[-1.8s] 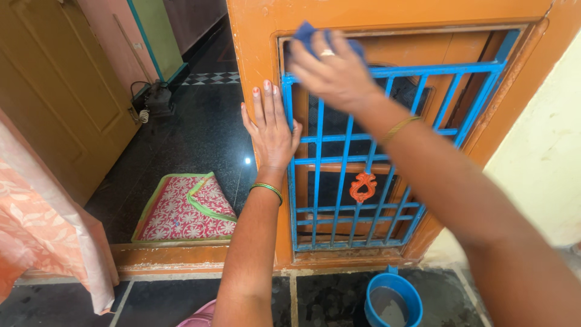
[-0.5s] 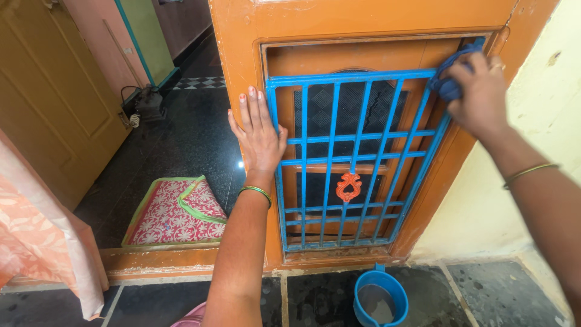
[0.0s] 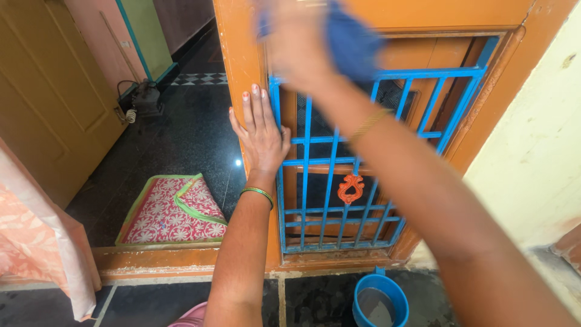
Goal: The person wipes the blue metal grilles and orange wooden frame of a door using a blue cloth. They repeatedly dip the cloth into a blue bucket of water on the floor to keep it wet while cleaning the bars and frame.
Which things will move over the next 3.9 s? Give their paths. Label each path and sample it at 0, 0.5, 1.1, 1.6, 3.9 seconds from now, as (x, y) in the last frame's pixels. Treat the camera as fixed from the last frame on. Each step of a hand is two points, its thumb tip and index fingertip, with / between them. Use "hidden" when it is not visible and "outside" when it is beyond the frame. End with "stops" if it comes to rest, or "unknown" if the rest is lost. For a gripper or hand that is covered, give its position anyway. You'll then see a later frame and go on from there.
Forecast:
blue cloth: (336, 41) (448, 52) (289, 31) (488, 22) (393, 112)
left hand: (279, 127)/(261, 92) (282, 129)/(263, 94) (281, 130)/(264, 95) (278, 129)/(258, 94) (344, 42)/outside
right hand: (283, 32)/(292, 5) (458, 3)/(454, 8) (278, 42)/outside (489, 42)/outside (396, 96)/(404, 71)

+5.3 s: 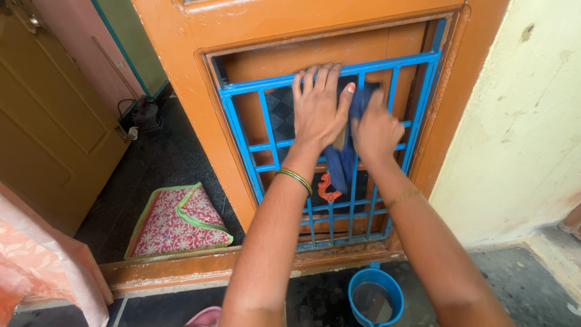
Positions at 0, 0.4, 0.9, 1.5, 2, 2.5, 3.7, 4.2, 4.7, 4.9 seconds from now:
blue cloth: (350, 136) (348, 173) (369, 145) (436, 93) (387, 188) (374, 118) (346, 196) (332, 108) (336, 149) (340, 140)
left hand: (351, 86)/(339, 63) (353, 88)/(339, 60) (347, 79)/(335, 65) (344, 90)/(342, 63) (345, 92)/(340, 62) (340, 93)/(339, 64) (343, 166)/(332, 156) (339, 100)/(319, 90) (339, 163)/(335, 135) (334, 150)/(335, 123)
right hand: (355, 118)/(377, 99) (368, 163)/(380, 148) (374, 148)/(395, 132) (422, 89)/(428, 51) (395, 201)/(391, 177) (369, 134)/(373, 116) (345, 201)/(349, 176) (392, 90)/(385, 113) stops

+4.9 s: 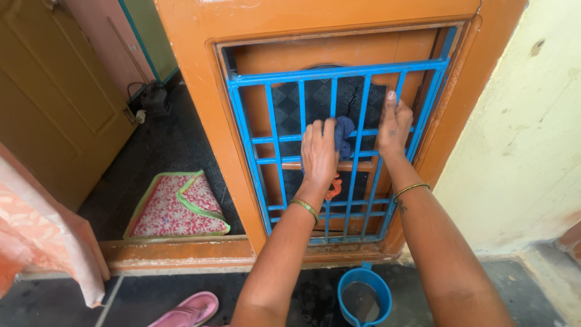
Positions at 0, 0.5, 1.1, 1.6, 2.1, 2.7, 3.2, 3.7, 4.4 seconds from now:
blue cloth: (338, 138) (324, 164) (314, 148) (277, 109) (280, 172) (292, 148) (326, 221) (332, 188) (330, 199)
left hand: (332, 148)/(335, 121) (324, 168)/(335, 156) (304, 154)/(307, 139) (262, 112)/(262, 93) (282, 169)/(289, 157) (293, 158)/(290, 139) (327, 194)/(329, 196) (321, 161)/(314, 126) (322, 160)/(309, 133)
right hand: (393, 90)/(387, 114) (391, 90)/(387, 116) (394, 91)/(388, 116) (395, 91)/(394, 119) (394, 92)/(394, 119) (392, 92)/(392, 119) (331, 208)/(340, 186) (330, 204)/(315, 188) (325, 209)/(313, 198)

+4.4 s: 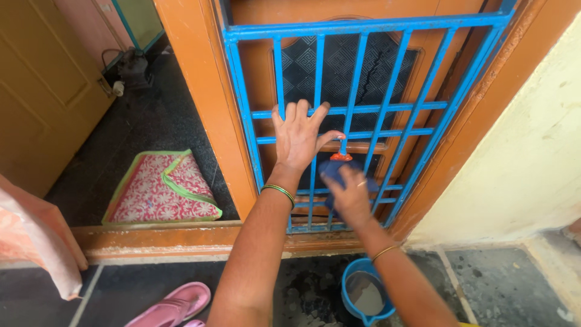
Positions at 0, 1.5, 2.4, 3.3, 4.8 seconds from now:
blue cloth: (343, 180) (363, 172) (381, 198) (441, 112) (446, 176)
left hand: (340, 134)/(326, 102) (345, 120)/(318, 106) stops
right hand: (337, 191)/(325, 179) (357, 180)/(356, 173) (378, 187)/(382, 190) (429, 128)/(439, 121) (434, 183)/(430, 165)

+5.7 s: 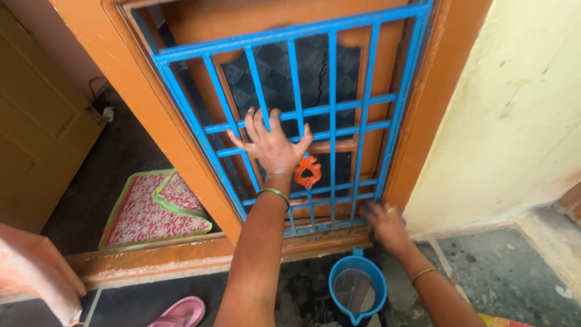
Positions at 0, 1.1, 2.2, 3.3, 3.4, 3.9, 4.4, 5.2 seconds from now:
blue cloth: (374, 213) (265, 209) (284, 204) (255, 206) (263, 216) (278, 197) (311, 212) (289, 185)
left hand: (305, 127)/(279, 116) (278, 203)/(260, 195) (285, 211)/(277, 193) (267, 221)/(249, 200) (270, 218)/(252, 203) (246, 195)/(248, 177) (265, 203)/(269, 187) (263, 202)/(265, 190)
right hand: (379, 229)/(365, 211) (337, 168)/(350, 165) (354, 137)/(364, 136) (346, 144)/(362, 134) (330, 170)/(350, 154) (278, 214)/(269, 200) (313, 223)/(302, 211) (286, 202)/(291, 171)

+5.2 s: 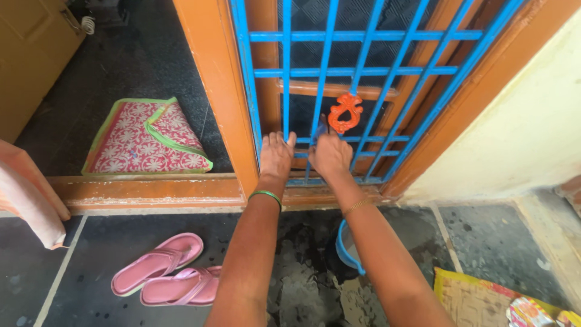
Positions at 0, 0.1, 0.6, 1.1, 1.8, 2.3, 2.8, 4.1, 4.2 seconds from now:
blue cloth: (322, 132) (319, 152) (340, 153) (333, 175) (369, 165) (355, 167) (372, 120) (383, 173) (392, 185)
left hand: (286, 148)/(289, 137) (286, 148)/(289, 137) (284, 149)/(288, 137) (284, 150)/(288, 137) (284, 150)/(288, 136) (281, 154)/(288, 135) (283, 153)/(289, 137) (338, 207)/(321, 179) (359, 232)/(333, 206)
right hand: (316, 150)/(327, 117) (317, 152)/(327, 119) (340, 159)/(353, 130) (344, 191)/(343, 159) (370, 176)/(372, 154) (356, 161)/(367, 152) (369, 123)/(383, 118) (389, 166)/(401, 160) (398, 175)/(409, 171)

